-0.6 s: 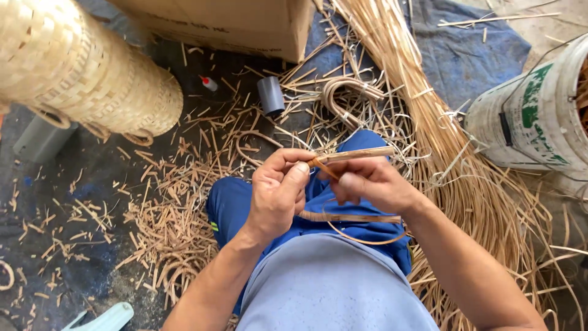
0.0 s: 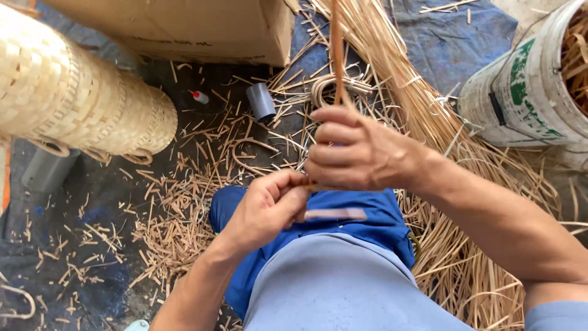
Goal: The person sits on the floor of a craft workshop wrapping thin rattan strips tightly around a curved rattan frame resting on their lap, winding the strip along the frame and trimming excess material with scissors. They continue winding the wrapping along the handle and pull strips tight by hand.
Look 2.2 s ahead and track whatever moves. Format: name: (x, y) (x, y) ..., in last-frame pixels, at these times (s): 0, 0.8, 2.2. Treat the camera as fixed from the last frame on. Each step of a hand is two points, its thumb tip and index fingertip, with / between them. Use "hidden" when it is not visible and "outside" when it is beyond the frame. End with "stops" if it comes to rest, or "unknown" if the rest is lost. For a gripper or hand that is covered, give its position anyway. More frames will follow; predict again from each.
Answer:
curved rattan handle frame: (312, 202) (337, 199) (336, 204)
thin brown rattan strip: (338, 69) (381, 154) (423, 168)
left hand: (304, 188)/(313, 187) (327, 199)/(330, 194) (325, 204)/(329, 199)
right hand: (319, 176)/(312, 168) (354, 164)/(349, 145) (489, 155)/(457, 151)

